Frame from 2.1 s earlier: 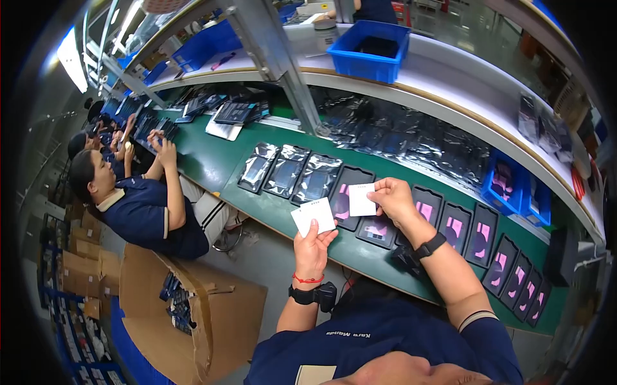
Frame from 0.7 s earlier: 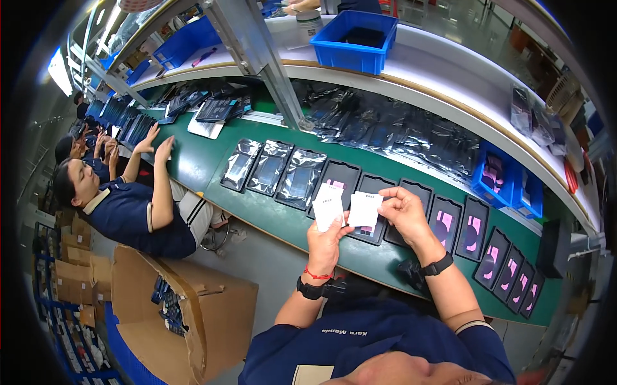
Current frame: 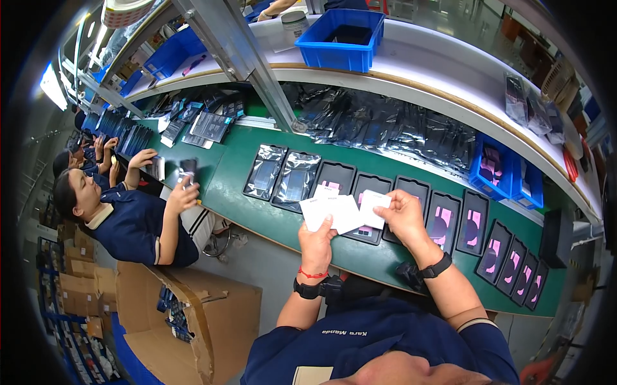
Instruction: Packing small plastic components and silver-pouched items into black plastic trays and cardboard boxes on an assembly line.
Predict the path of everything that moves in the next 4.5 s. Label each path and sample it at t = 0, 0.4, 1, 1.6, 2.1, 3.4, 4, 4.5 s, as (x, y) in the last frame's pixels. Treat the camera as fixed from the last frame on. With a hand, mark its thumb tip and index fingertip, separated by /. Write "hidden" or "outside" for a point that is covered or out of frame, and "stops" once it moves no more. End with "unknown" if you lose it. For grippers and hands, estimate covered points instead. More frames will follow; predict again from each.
bunch of white cards: (330, 214) (346, 209) (396, 210) (390, 208) (434, 216) (395, 214) (412, 228) (402, 223)
white card: hidden (373, 216) (408, 225) stops
white card: hidden hidden (416, 215) (436, 238) stops
white card: hidden hidden hidden hidden (461, 232) (483, 226) stops
left hand: (331, 217)/(328, 208) (352, 216)/(351, 206) (402, 216)/(400, 203) (400, 217)/(396, 205) (443, 228)/(441, 219) (400, 220)/(402, 215) (416, 234)/(418, 229) (399, 226)/(402, 224)
right hand: (376, 210)/(380, 204) (379, 211)/(377, 201) (423, 214)/(419, 208) (445, 223)/(456, 218) (457, 227)/(459, 228) (440, 236)/(441, 232) (438, 238)/(442, 231) (453, 230)/(465, 216)

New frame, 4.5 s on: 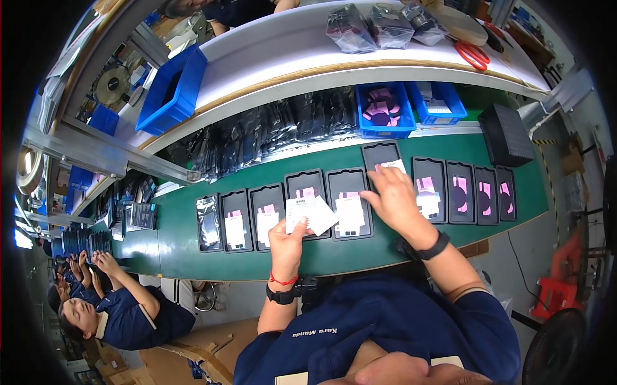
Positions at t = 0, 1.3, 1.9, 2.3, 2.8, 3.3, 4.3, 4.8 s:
black plastic tray: (236, 220) (236, 220) (236, 220) (236, 220) (236, 220) (197, 237) stops
black plastic tray: (268, 217) (268, 217) (268, 217) (268, 217) (268, 217) (223, 233) (217, 229) (217, 229)
black plastic tray: (307, 202) (307, 202) (307, 202) (307, 202) (307, 202) (254, 220) (231, 225) (231, 225)
black plastic tray: (349, 203) (349, 203) (349, 203) (349, 203) (349, 203) (288, 210) (276, 220) (276, 220)
black plastic tray: (505, 193) (505, 193) (505, 193) (505, 193) (496, 194) (473, 187) (448, 189) (448, 189)
bunch of white cards: (308, 215) (420, 189) (436, 187) (452, 173) (431, 97) hidden hidden hidden
white card: hidden (445, 191) (417, 200) (417, 200) (417, 200) (417, 200) hidden hidden
white card: hidden hidden hidden (494, 198) (495, 204) (474, 202) hidden hidden
silver pouch: hidden hidden hidden hidden hidden hidden (220, 154) (198, 168)
left hand: (307, 220)/(311, 216) (419, 192)/(422, 189) (441, 194)/(439, 186) (443, 174)/(446, 174) (432, 111)/(424, 91) (344, 227)/(335, 187) (218, 163)/(217, 138) (190, 198)/(193, 180)
right hand: (368, 194)/(375, 174) (470, 187)/(476, 190) (478, 188)/(484, 189) (497, 194)/(496, 197) (496, 202)/(511, 188) (478, 199)/(490, 182) (233, 156)/(229, 142) (221, 154)/(220, 142)

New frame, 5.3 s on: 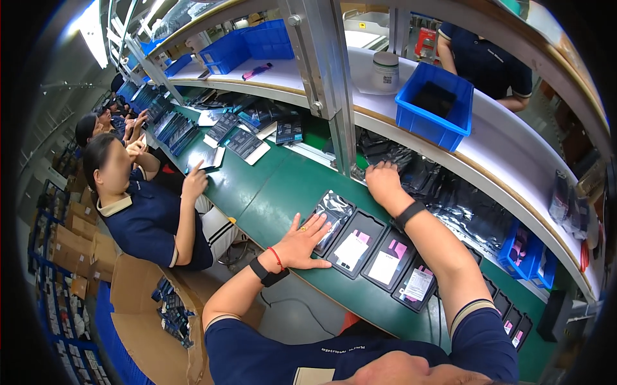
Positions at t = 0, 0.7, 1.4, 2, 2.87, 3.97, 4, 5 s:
black plastic tray: (355, 244) (355, 244) (355, 244) (355, 244) (355, 244) (295, 222) (288, 219) hidden
black plastic tray: (389, 258) (389, 258) (389, 258) (389, 258) (389, 258) (328, 242) (320, 240) (288, 218)
black plastic tray: (418, 280) (418, 280) (418, 280) (418, 280) (418, 280) (355, 257) (348, 254) (318, 234)
black plastic tray: (450, 277) (450, 277) (450, 277) (450, 277) hidden (391, 259) (383, 255) (364, 240)
black plastic tray: (462, 302) (462, 302) (462, 302) (462, 302) hidden (418, 272) (411, 268) (397, 259)
black plastic tray: (464, 308) (464, 308) (464, 308) (464, 308) (464, 308) (464, 308) (464, 308) (425, 279)
black plastic tray: (485, 325) (485, 325) (485, 325) (485, 325) (485, 325) (485, 325) (485, 325) (453, 298)
black plastic tray: (521, 331) (521, 331) (521, 331) (521, 331) (521, 331) (521, 331) (521, 331) (491, 307)
white card: (474, 318) (474, 318) (474, 318) (474, 318) (474, 318) (474, 318) (474, 318) (419, 287)
white card: (492, 334) (492, 334) (492, 334) (492, 334) (492, 334) (492, 334) (492, 334) (453, 307)
white card: hidden hidden hidden hidden hidden (514, 352) (514, 352) (489, 314)
silver pouch: hidden (355, 243) (355, 243) (355, 243) (355, 243) (295, 220) (288, 218) hidden
silver pouch: hidden (387, 174) (394, 258) (384, 263) (384, 263) (324, 239) (317, 236) (288, 217)
silver pouch: hidden hidden (395, 186) (417, 276) (417, 283) (355, 254) (347, 251) (319, 234)
silver pouch: hidden hidden hidden hidden (361, 181) (399, 257) (391, 254) (364, 239)
silver pouch: hidden hidden hidden hidden (378, 180) (426, 272) (418, 268) (397, 259)
left hand: (327, 265)/(327, 225) (372, 178)/(386, 159) (385, 298)/(395, 272) (367, 180)/(380, 158) (352, 192)/(356, 181) (389, 306)/(399, 270) (381, 301)/(390, 265) (365, 175)/(378, 161)
right hand: (373, 181)/(375, 172) (387, 205)/(394, 193) (411, 197)/(408, 177) (412, 286)/(417, 278) (382, 178)/(382, 174) (413, 308)/(412, 289) (404, 302)/(403, 284) (445, 331)/(457, 304)

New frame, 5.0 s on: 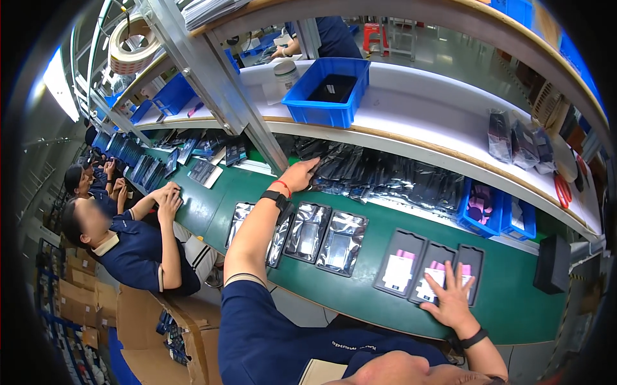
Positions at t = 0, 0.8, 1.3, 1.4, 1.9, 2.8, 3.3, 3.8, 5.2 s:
black plastic tray: (400, 263) (374, 258) stops
black plastic tray: (433, 275) (409, 269) stops
black plastic tray: (468, 275) (442, 277) (442, 277) (442, 277) (442, 277) (442, 277) (442, 277) (442, 264) (306, 225)
white card: (430, 284) (404, 274) (404, 274) (404, 274) hidden hidden hidden hidden hidden
white card: (464, 283) hidden hidden hidden (441, 278) hidden hidden hidden hidden
silver pouch: (320, 171) (383, 255) (374, 256) stops
silver pouch: hidden (310, 174) (309, 173) (327, 184) (416, 261) (275, 227) stops
silver pouch: hidden hidden hidden hidden hidden (368, 274) (395, 203) (329, 169) hidden
left hand: (311, 174)/(320, 158) (381, 303)/(383, 272) (342, 256)/(338, 246) (323, 222)/(317, 216) (310, 179)/(316, 159) (346, 289)/(364, 273) (365, 229)/(388, 208) (331, 181)/(326, 158) (384, 289)/(398, 266)
right hand: (420, 309)/(429, 279) (330, 190)/(328, 162) (337, 183)/(332, 168) (367, 200)/(357, 180) (409, 304)/(408, 282) (333, 181)/(331, 179) (431, 302)/(442, 273) (427, 298)/(434, 266) (559, 261)/(567, 260)

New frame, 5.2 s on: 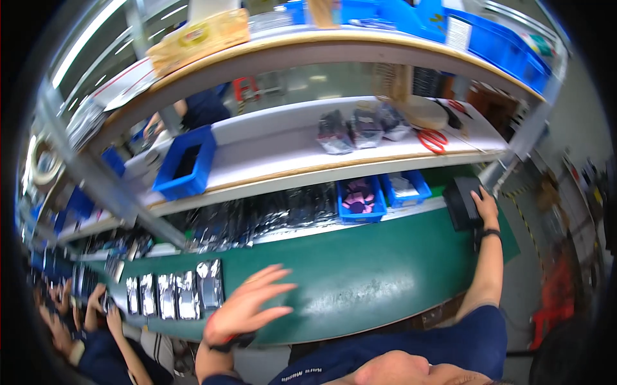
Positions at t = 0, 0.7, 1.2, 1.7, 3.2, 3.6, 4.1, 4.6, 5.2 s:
stack of black trays: (465, 202) (458, 214) (473, 207) stops
small stack of black trays: hidden hidden (405, 243) (337, 267) (337, 272) (343, 271) (347, 271) (355, 273) (355, 273)
small stack of black trays: hidden hidden hidden hidden (380, 253) (380, 253) (380, 253) (395, 243) (410, 244)
black plastic tray: hidden hidden hidden hidden (274, 289) (257, 297) stops
black plastic tray: hidden hidden hidden hidden hidden (303, 282) (289, 295) stops
left hand: (288, 313)/(290, 289) (460, 229)/(451, 231) (404, 275)/(397, 266) (339, 276)/(333, 269) (293, 283)/(282, 293) (311, 272)/(303, 289) (330, 268)/(322, 285) (336, 280)/(323, 263) (372, 275)/(364, 256)
right hand: (472, 193)/(482, 186) (468, 214)/(475, 209) (430, 230)/(436, 225) (359, 260)/(363, 266) (344, 264)/(345, 271) (348, 263)/(348, 269) (359, 261)/(358, 267) (405, 239)/(412, 224) (411, 262)/(421, 252)

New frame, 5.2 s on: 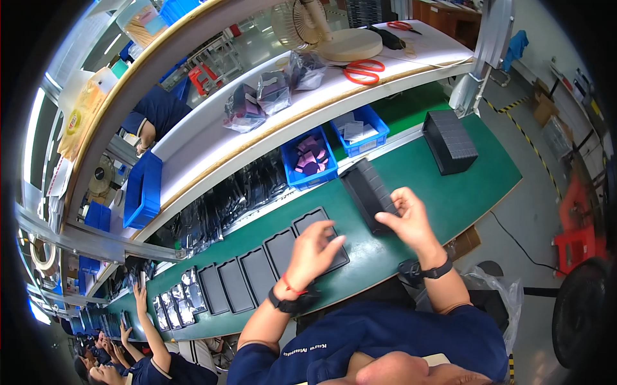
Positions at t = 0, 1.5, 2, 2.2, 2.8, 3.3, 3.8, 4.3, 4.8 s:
small stack of black trays: (369, 196) (424, 200) (457, 170) (445, 188) stops
black plastic tray: hidden hidden (416, 198) (417, 194) hidden hidden (383, 215) stops
bunch of pink and black components: hidden hidden hidden hidden (312, 162) (319, 158) (259, 269) (218, 326) (226, 313)
pink and black component: hidden hidden hidden hidden hidden hidden (252, 253) (212, 284) (214, 285)
left hand: (337, 238)/(325, 220) (430, 196)/(424, 210) (428, 212)/(424, 203) (427, 215)/(426, 206) (273, 284)/(251, 271) (275, 281)/(254, 270) (255, 271)/(259, 251) (219, 323)/(217, 313) (230, 312)/(228, 304)
right hand: (378, 215)/(388, 202) (437, 203)/(435, 209) (475, 165)/(472, 170) (465, 176)/(466, 180) (322, 160)/(309, 153) (320, 160)/(312, 151) (257, 262)/(248, 251) (211, 281)/(200, 273) (240, 280)/(234, 272)

